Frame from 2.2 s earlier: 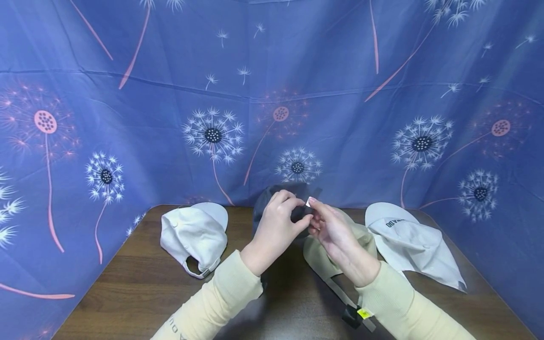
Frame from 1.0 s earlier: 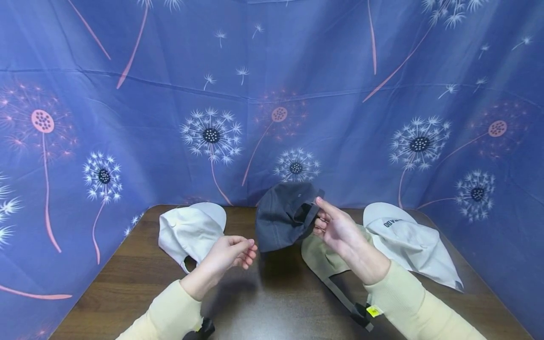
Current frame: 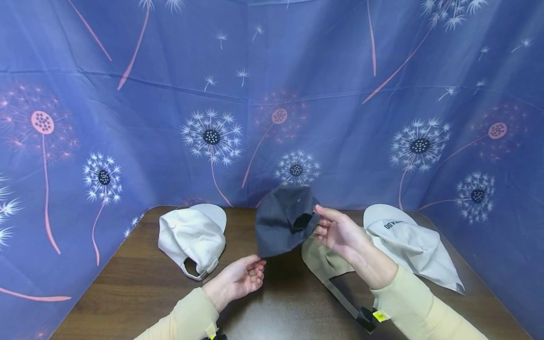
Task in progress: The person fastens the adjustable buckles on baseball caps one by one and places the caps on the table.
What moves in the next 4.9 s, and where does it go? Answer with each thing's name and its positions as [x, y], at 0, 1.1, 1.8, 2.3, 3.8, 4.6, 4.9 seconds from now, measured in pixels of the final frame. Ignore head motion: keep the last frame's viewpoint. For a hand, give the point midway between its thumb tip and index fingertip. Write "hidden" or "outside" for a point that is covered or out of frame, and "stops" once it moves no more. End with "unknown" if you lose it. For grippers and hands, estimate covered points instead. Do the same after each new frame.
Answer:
dark navy baseball cap: [285, 220] [279, 220] [276, 223] [282, 231] [261, 234] [257, 242] [256, 241]
left hand: [267, 264] [240, 226] [238, 211] [242, 215] [233, 219] stops
right hand: [323, 211] [320, 242] [318, 252] [319, 223] [297, 228] [290, 234] [288, 232]

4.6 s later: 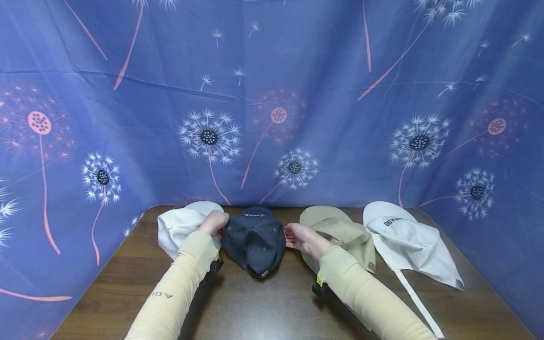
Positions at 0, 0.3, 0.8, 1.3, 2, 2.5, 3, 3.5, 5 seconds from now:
left hand: [228, 222] [229, 218] [236, 206] [269, 197] [307, 212] [316, 228] [313, 232] [308, 238] [322, 235]
right hand: [289, 232] [287, 230] [294, 223] [322, 205] [369, 213] [374, 224] [371, 233] stops

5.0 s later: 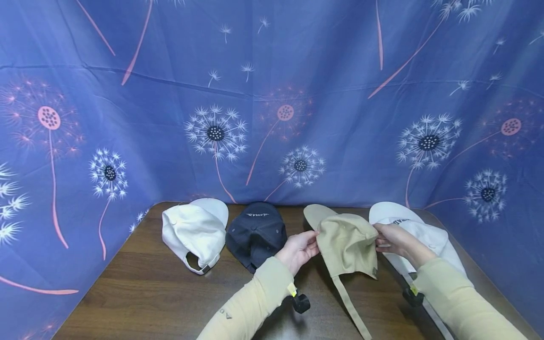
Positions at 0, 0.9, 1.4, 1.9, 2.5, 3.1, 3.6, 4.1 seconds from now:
khaki baseball cap: [344, 242] [340, 233] [340, 223] [341, 221] [341, 217] [339, 217] [339, 220] [336, 223]
left hand: [327, 234] [320, 224] [319, 220] [316, 222] [314, 230] [316, 237] [311, 244] [305, 247]
right hand: [377, 232] [383, 242] [383, 248] [395, 238] [403, 220] [403, 210] [398, 210] [390, 211]

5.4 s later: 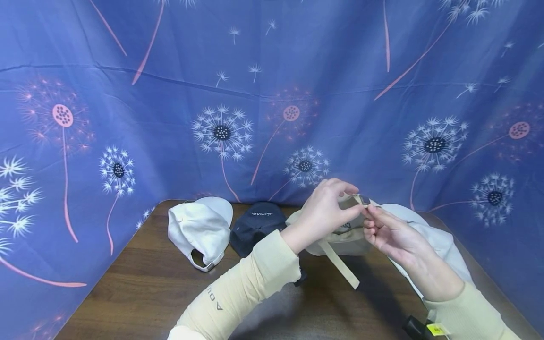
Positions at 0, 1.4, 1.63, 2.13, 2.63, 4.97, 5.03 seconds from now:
right hand: [377, 209] [384, 199] [378, 200] [375, 207] [376, 209] [380, 202] [379, 202]

